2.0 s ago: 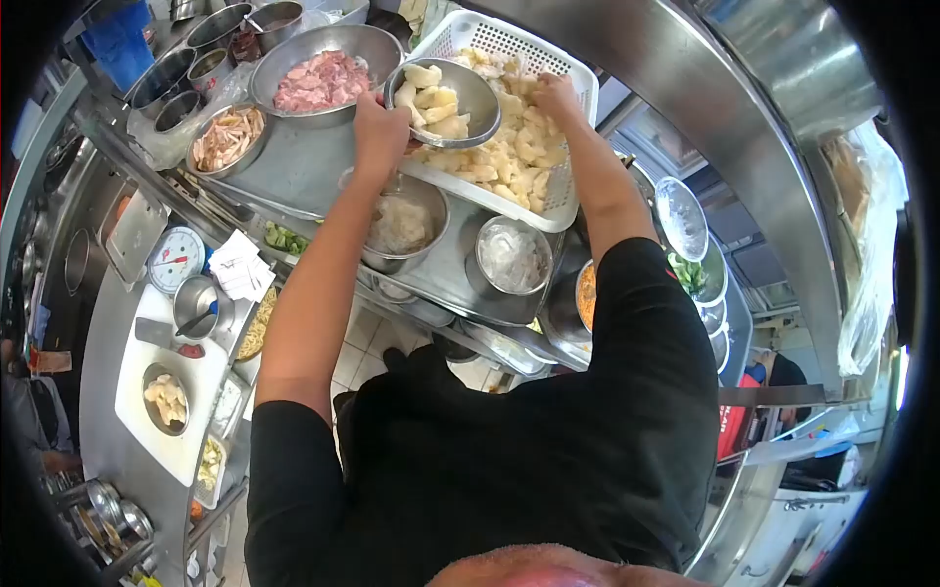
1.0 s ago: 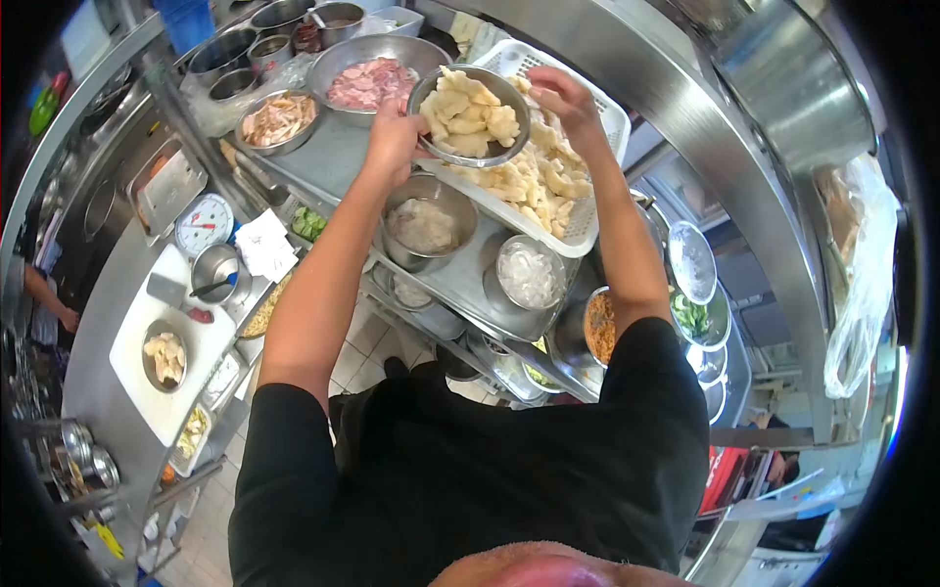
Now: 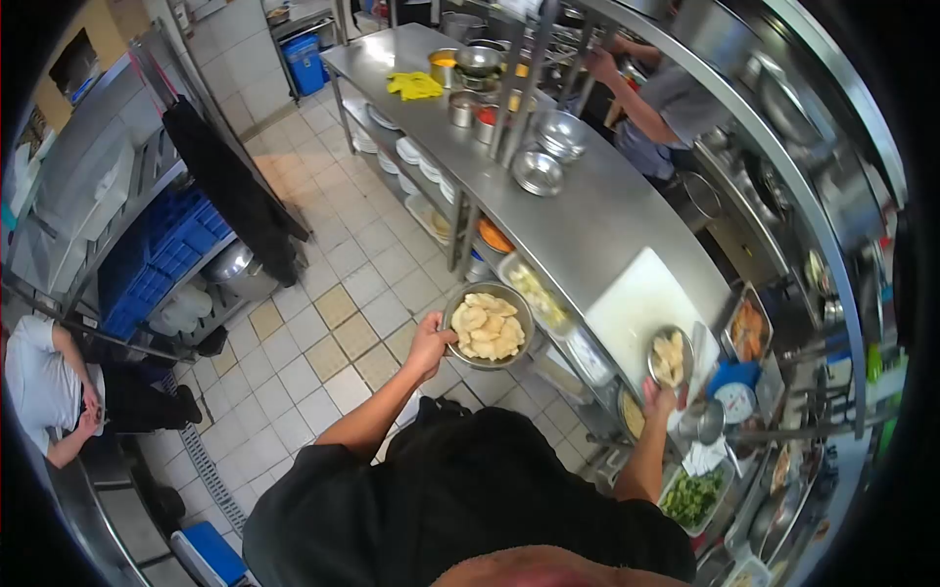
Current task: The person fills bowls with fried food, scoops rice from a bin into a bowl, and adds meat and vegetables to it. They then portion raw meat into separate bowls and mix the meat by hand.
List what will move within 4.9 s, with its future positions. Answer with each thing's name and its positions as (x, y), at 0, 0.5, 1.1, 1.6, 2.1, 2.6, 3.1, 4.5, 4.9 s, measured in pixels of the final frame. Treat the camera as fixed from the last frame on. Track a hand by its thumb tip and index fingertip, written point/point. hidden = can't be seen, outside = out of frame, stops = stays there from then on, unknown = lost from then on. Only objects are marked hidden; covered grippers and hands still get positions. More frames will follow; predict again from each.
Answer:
steel bowl of fried food: (488, 326) (353, 161) (296, 87) (299, 47) (295, 36) (299, 17) (304, 19) hidden hidden
steel bowl of fried food: (670, 357) (582, 255) (357, 85) (327, 51) (317, 40) (325, 16) (324, 9) hidden hidden
left hand: (455, 337)/(450, 326) (333, 178)/(328, 171) (283, 94)/(285, 94) (291, 51)/(293, 53) (286, 41)/(284, 41) (293, 22)/(290, 22) (298, 22)/(297, 23) (321, 47)/(318, 51) (319, 97)/(322, 102)
right hand: (666, 378)/(661, 376) (591, 283)/(590, 280) (364, 89)/(367, 96) (332, 59)/(332, 55) (321, 40)/(322, 42) (327, 16)/(328, 17) (326, 10)/(327, 11) (295, 96)/(300, 101) (293, 157)/(296, 158)

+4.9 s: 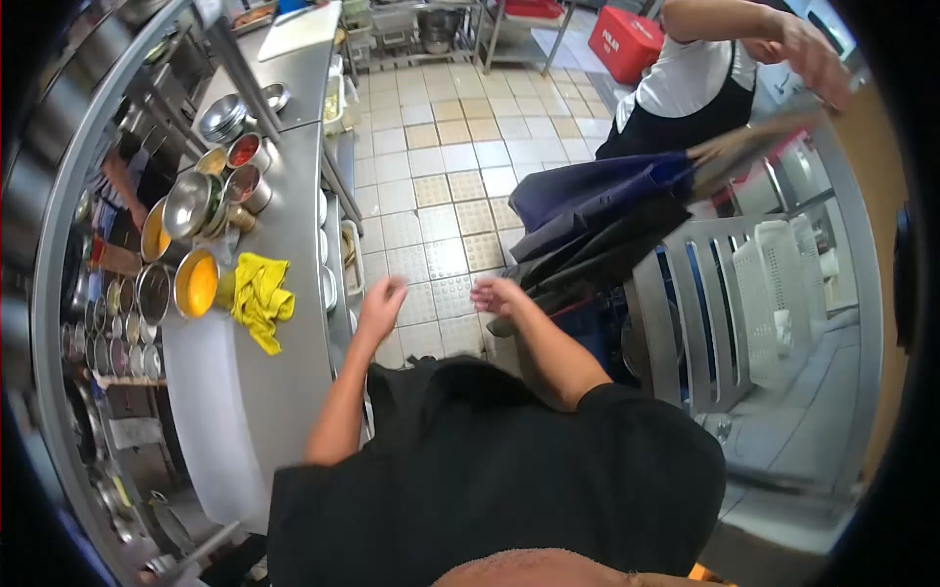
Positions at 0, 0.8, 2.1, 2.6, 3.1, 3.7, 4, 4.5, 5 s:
left hand: (405, 293)/(404, 289) (386, 143)/(381, 151) outside outside outside outside stops
right hand: (478, 280)/(474, 282) (551, 108)/(551, 111) outside outside outside outside outside outside outside

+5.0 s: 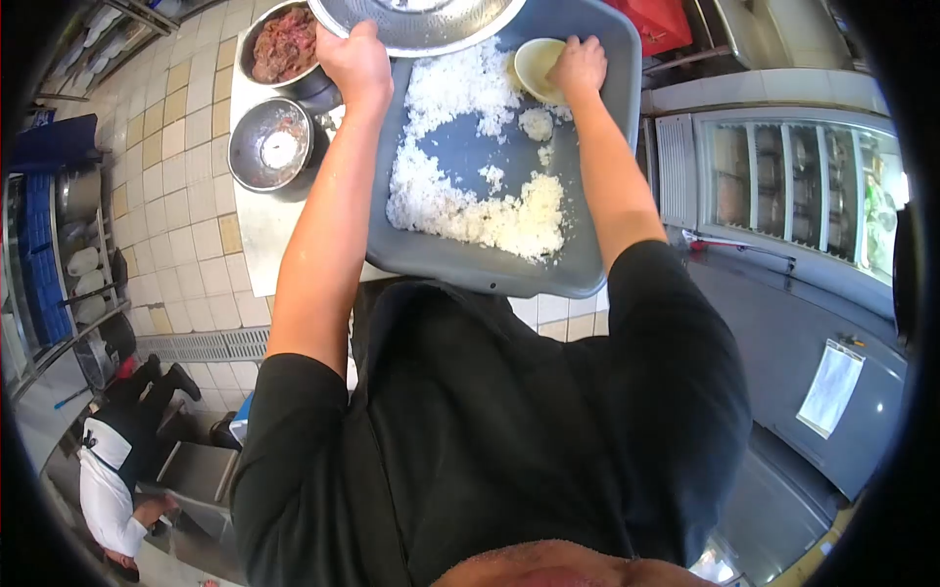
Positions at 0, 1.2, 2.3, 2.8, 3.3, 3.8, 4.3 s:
steel colander bowl: (416, 15) (468, 34) (493, 57) (446, 11) (451, 30) (455, 48) (460, 66)
pale yellow plastic bowl: (543, 69) (428, 164) (516, 49) (502, 55) (531, 79) (513, 206) (522, 201)
left hand: (372, 20)/outside (356, 33)/(338, 6) (441, 78)/(450, 40) (390, 25)/outside (397, 37)/(388, 10) (383, 36)/(378, 22) (390, 38)/(386, 19)
right hand: (562, 58)/(573, 44) (449, 163)/(448, 143) (569, 86)/(571, 46) (534, 72)/(523, 46) (560, 83)/(545, 60) (535, 216)/(523, 187) (545, 186)/(530, 182)

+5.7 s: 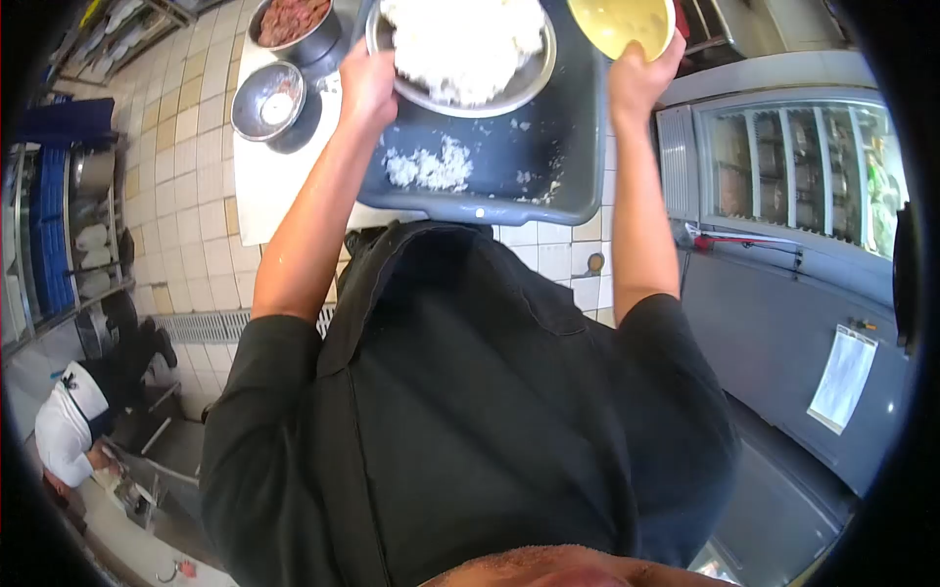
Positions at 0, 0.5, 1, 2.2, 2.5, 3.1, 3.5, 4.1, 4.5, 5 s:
steel colander bowl: (461, 47) (383, 52) (380, 12) (447, 50) (450, 56) (167, 44) (151, 44) outside outside outside
pale yellow plastic bowl: (623, 21) (419, 162) (547, 93) hidden hidden hidden hidden (472, 62) stops
left hand: (399, 50)/(399, 29) (312, 48)/(303, 30) (319, 47)/(310, 23) (363, 39)/(364, 11) (373, 40)/(403, 46) (149, 65)/(170, 43) (130, 72)/(142, 53) outside outside outside
right hand: (639, 44)/(653, 23) (444, 160)/(426, 140) (590, 93)/(562, 68) (513, 108)/(517, 97) (518, 133)/(522, 119) (146, 62)/(168, 46) (124, 52)/(127, 42) outside outside outside

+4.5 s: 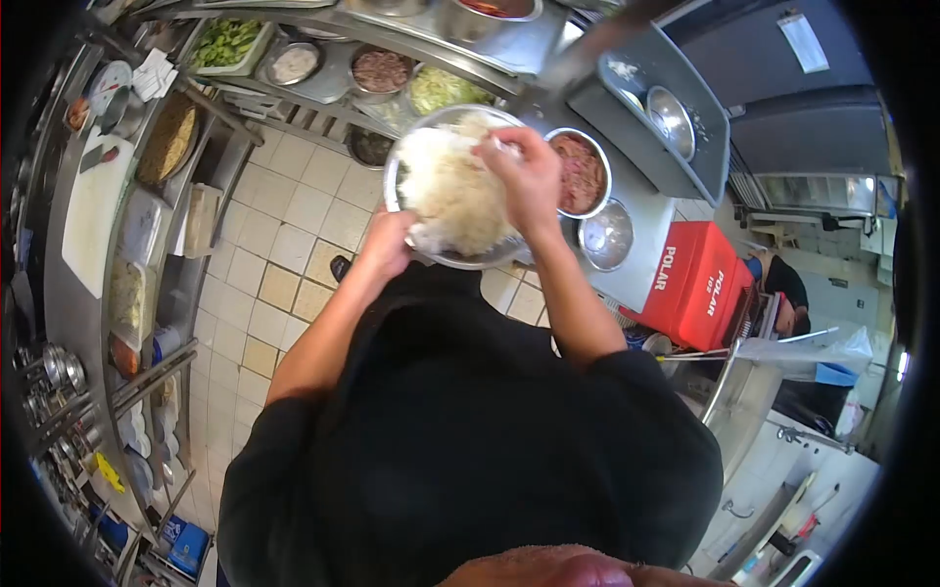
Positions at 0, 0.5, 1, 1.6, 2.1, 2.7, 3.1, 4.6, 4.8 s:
steel colander bowl: (461, 186) (402, 182) (380, 147) (349, 153) (322, 153) (327, 140) (331, 136) (344, 145) (344, 144)
handful of diced meat: hidden hidden hidden hidden hidden (389, 83) (321, 129) (358, 145) (352, 149)
handful of shredded lettuce: hidden hidden hidden hidden hidden hidden hidden (414, 95) (344, 122)
left hand: (417, 220)/(423, 194) (359, 203)/(377, 182) (333, 171)/(351, 151) (313, 177)/(324, 157) (300, 186)/(303, 171) (310, 170)/(310, 160) (314, 166)/(313, 153) (326, 173)/(325, 162) (327, 172)/(326, 160)
right hand: (490, 152)/(493, 142) (435, 156)/(421, 133) (478, 100)/(470, 97) (650, 152)/(643, 154) (363, 85)/(372, 74) (382, 80)/(381, 72) (315, 137)/(317, 119) (421, 92)/(420, 84) (357, 134)/(356, 114)

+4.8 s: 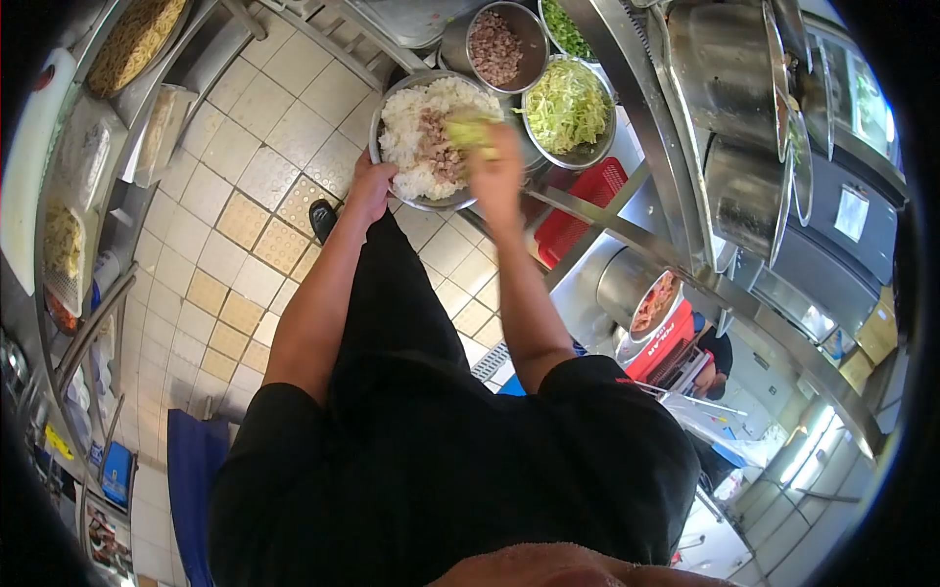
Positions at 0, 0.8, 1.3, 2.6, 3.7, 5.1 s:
steel colander bowl: (438, 139) (414, 119) (408, 116) (45, 363) hidden hidden
handful of shredded lettuce: (472, 131) (425, 120) (417, 118) hidden hidden hidden
left hand: (396, 167)/(393, 140) (375, 166)/(371, 134) (369, 164)/(361, 135) (32, 372)/(24, 343) unknown
right hand: (476, 149)/(486, 118) (550, 16)/(558, 2) (569, 27)/(582, 20) unknown

